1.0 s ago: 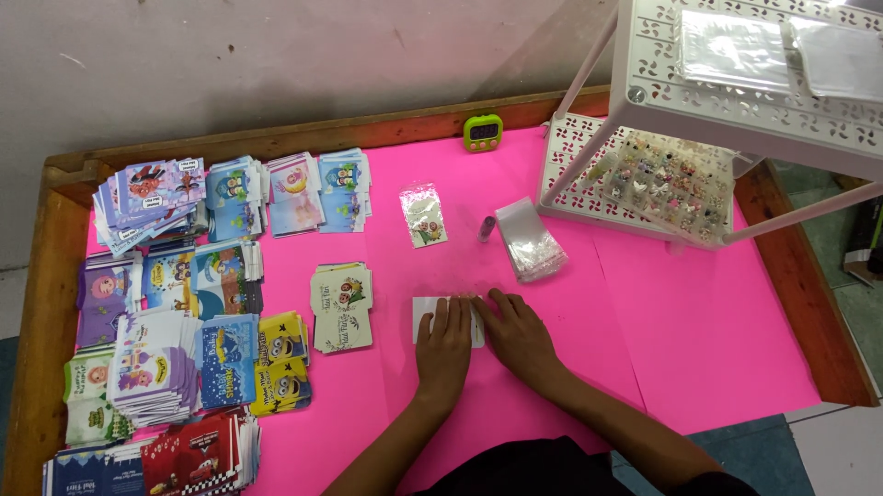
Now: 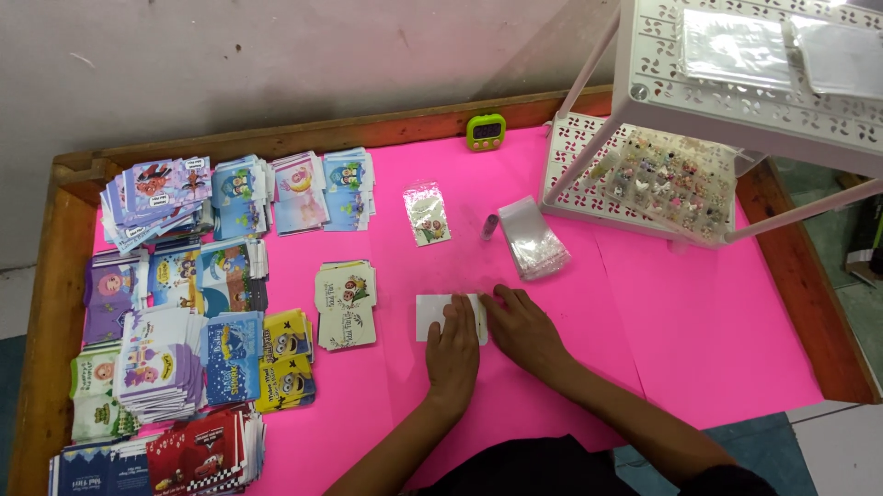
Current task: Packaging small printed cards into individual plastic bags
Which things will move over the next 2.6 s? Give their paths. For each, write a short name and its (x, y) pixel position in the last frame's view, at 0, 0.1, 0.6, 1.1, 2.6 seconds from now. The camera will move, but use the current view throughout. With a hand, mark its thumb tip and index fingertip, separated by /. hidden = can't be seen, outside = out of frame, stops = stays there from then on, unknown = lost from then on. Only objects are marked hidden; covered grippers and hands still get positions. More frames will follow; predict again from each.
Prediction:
right hand: (498, 318)/(486, 298) (494, 314)/(488, 298) (462, 293)/(477, 309) (467, 299)/(477, 306) (483, 292)/(488, 288)

